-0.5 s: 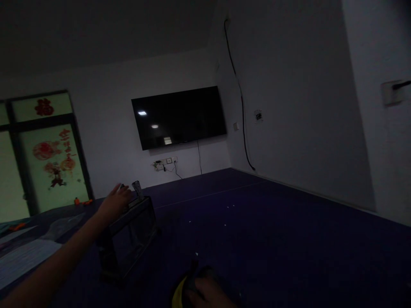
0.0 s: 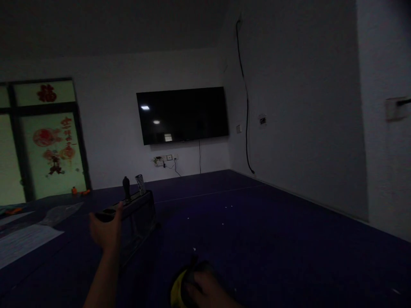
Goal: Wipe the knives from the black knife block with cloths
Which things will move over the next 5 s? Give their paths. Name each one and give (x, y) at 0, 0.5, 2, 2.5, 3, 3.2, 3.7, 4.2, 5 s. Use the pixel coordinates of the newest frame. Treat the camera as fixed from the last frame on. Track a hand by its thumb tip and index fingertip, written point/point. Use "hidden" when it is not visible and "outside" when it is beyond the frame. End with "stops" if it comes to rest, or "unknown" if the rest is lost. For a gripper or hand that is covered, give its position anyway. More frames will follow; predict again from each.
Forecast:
black-handled knife: (127, 190) (127, 192) (216, 161) (242, 172) (244, 174) (243, 174) (238, 176) (238, 176) (244, 172)
black knife block: (130, 224) (125, 227) (219, 198) (245, 209) (245, 211) (244, 212) (235, 217) (235, 217) (248, 214)
steel cleaver: (141, 185) (138, 186) (227, 164) (250, 176) (250, 179) (249, 178) (244, 180) (244, 180) (244, 174)
yellow and gray cloth: (186, 285) hidden (181, 295) (181, 295) (181, 295) (181, 295) (181, 295) (181, 295) (201, 287)
left hand: (120, 205)/(89, 216) (116, 209)/(91, 217) (149, 190)/(150, 187) (132, 192)/(138, 192) (137, 190)/(131, 198) (136, 188)/(140, 196) (138, 189)/(137, 205) (173, 201)/(177, 213) (188, 285)/(191, 293)

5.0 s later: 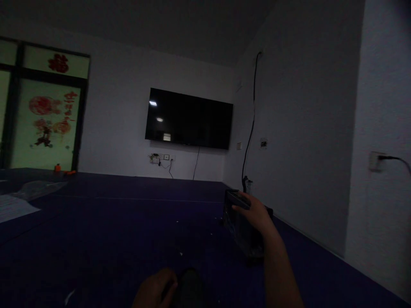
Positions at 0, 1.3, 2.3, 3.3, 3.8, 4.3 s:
black-handled knife: (245, 186) (245, 187) (212, 164) (139, 166) (126, 178) (129, 179)
black knife block: (247, 225) (244, 224) (207, 207) (129, 207) (118, 215) (121, 216)
steel cleaver: (249, 187) (249, 193) (230, 169) (152, 166) (138, 175) (143, 177)
left hand: (175, 285)/(176, 294) (177, 286)/(172, 304) (171, 193)/(159, 180) (128, 187)/(104, 184) (118, 196)/(92, 198) (117, 197)/(90, 192)
right hand: (234, 205)/(237, 193) (248, 205)/(276, 210) (234, 188)/(238, 179) (215, 187)/(211, 185) (215, 186)/(209, 188) (200, 194)/(198, 196)

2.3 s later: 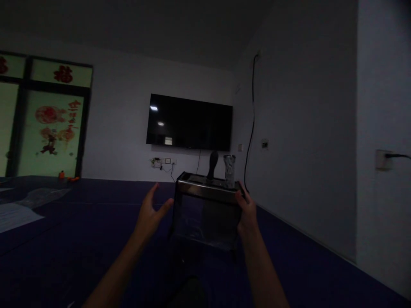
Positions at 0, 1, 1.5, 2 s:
black-handled knife: (212, 167) (139, 171) (126, 184) (129, 185)
black knife block: (207, 212) (128, 213) (119, 222) (121, 223)
steel cleaver: (229, 172) (151, 171) (138, 181) (142, 183)
left hand: (170, 199)/(159, 185) (128, 193)/(105, 190) (118, 202)/(93, 205) (118, 204)/(91, 199)
right hand: (234, 191)/(239, 182) (215, 191)/(211, 188) (215, 190)/(209, 192) (200, 199)/(199, 200)

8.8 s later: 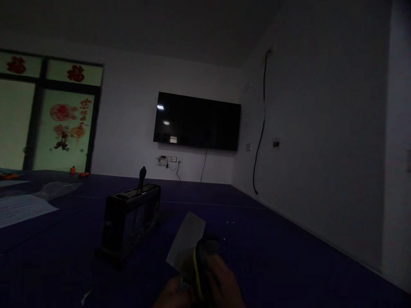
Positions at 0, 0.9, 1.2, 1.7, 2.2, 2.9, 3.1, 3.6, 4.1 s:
steel cleaver: hidden (192, 244) (192, 245) (190, 243) (192, 247) (192, 247) (191, 245) (191, 245) (194, 253)
yellow and gray cloth: (204, 264) (205, 267) (204, 266) (201, 270) (204, 268) (206, 265) (203, 269) (203, 269) (214, 259)
right hand: (208, 272)/(199, 255) (213, 278)/(192, 257) (204, 281)/(188, 264) (196, 297)/(184, 281) (206, 285)/(188, 266) (211, 282)/(190, 264) (205, 288)/(187, 277) (204, 289)/(187, 275) (217, 275)/(203, 244)

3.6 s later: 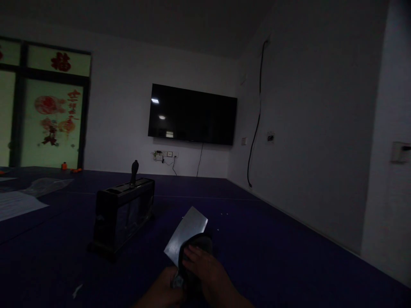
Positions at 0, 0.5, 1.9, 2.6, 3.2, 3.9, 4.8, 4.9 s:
steel cleaver: (185, 236) (187, 244) (190, 245) (195, 234) (189, 237) (192, 234) (187, 241) (188, 239)
yellow and gray cloth: (196, 258) (207, 249) (212, 248) (193, 260) (200, 253) (195, 256) (201, 253) (200, 253)
left hand: (182, 298)/(184, 289) (179, 307)/(183, 294) outside/(186, 297) (190, 303)/(196, 273) outside/(193, 297) outside/(193, 281) outside/(189, 297) outside/(187, 297)
right hand: (197, 276)/(180, 265) (210, 263)/(196, 235) (214, 254)/(204, 231) (185, 290)/(174, 273) (202, 270)/(182, 252) (192, 279)/(177, 266) (206, 268)/(185, 251) (204, 269)/(184, 254)

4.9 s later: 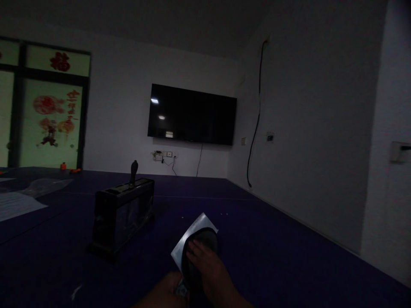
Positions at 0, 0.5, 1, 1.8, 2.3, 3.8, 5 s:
steel cleaver: (187, 240) (190, 250) (187, 248) (193, 253) (190, 253) (205, 232) (187, 259)
yellow and gray cloth: (200, 253) (210, 249) (203, 253) (216, 247) (209, 247) (197, 255) (205, 250)
left hand: outside/(188, 298) outside/(188, 306) outside/(192, 305) outside outside (195, 302)/(203, 284) outside/(196, 307)
right hand: (204, 270)/(184, 255) (213, 260)/(201, 235) (208, 263)/(191, 249) (203, 250)/(212, 227) (206, 254)/(201, 234) (189, 279)/(176, 263) (197, 261)/(191, 240)

